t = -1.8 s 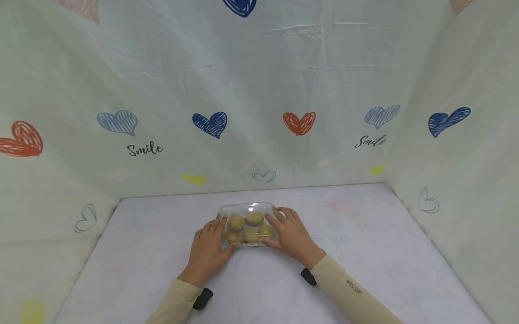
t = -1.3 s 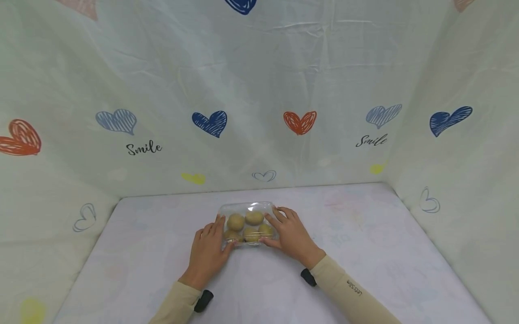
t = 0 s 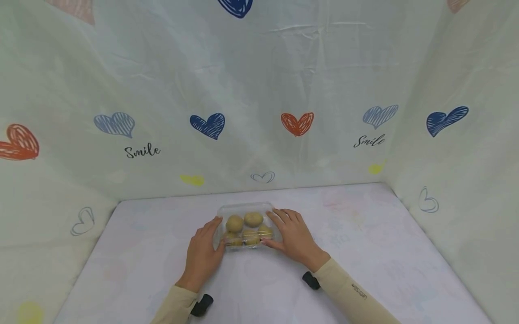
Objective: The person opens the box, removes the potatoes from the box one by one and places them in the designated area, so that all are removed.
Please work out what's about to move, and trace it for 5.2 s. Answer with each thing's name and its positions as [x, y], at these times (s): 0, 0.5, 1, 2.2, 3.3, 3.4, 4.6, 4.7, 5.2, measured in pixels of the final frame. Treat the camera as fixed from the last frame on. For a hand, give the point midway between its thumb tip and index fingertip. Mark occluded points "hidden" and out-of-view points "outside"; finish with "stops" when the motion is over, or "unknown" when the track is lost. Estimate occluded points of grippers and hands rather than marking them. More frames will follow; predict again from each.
clear plastic box with hinged lid: [247, 225] [247, 223] [247, 221] [245, 211] stops
right hand: [262, 229] [264, 222] [267, 213] [267, 201] [257, 231] stops

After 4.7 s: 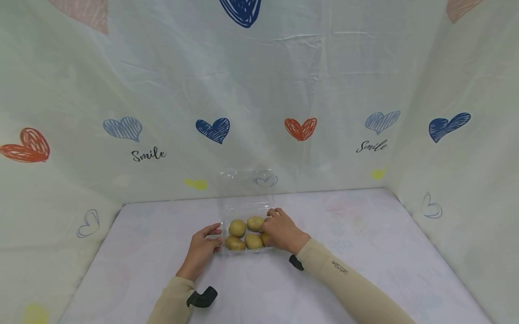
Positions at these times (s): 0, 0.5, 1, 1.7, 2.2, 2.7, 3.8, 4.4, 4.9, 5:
small yellow potato: [266, 238] [266, 237] [266, 231] [280, 225] [297, 224] [304, 221] stops
right hand: [263, 240] [260, 239] [263, 235] [276, 227] [292, 226] [301, 223] [304, 224] [298, 224] [283, 224] [280, 225]

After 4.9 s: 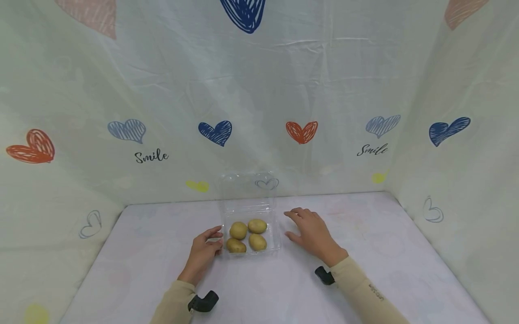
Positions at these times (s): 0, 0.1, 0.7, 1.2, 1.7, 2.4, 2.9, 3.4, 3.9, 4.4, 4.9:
small yellow potato: [257, 226] [257, 226] [257, 226] [257, 226] [256, 225] [258, 227] [260, 229] [261, 230] [265, 226] [277, 222] [293, 221]
right hand: [284, 226] [281, 227] [265, 227] [258, 229] [254, 230] [258, 229] [260, 231] [260, 233] [263, 230] [275, 225] [292, 224]

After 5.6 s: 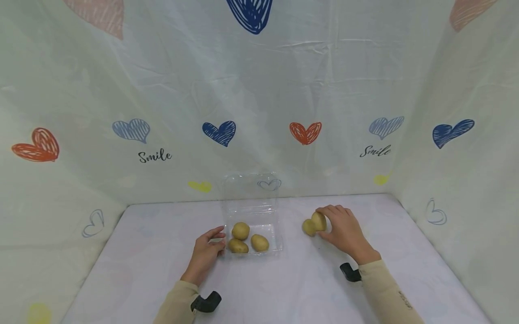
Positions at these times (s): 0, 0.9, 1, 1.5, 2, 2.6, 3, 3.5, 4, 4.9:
right hand: [317, 225] [323, 229] [323, 230] [322, 229] [318, 223] [290, 230] [273, 235] [261, 239] [259, 244] [257, 246]

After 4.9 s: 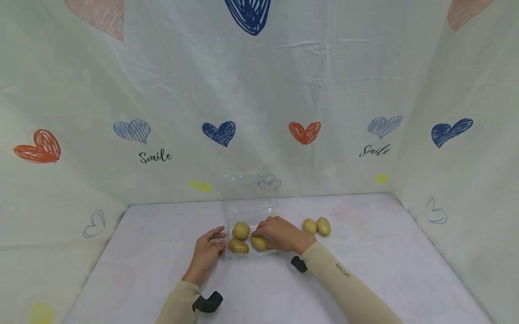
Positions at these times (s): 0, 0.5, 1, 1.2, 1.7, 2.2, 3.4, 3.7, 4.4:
small yellow potato: [259, 242] [259, 241] [259, 240] [260, 238] [268, 232] [279, 229] [310, 231] [313, 231] [324, 231]
right hand: [257, 246] [255, 245] [255, 244] [256, 242] [264, 236] [275, 233] [305, 235] [310, 235] [320, 233]

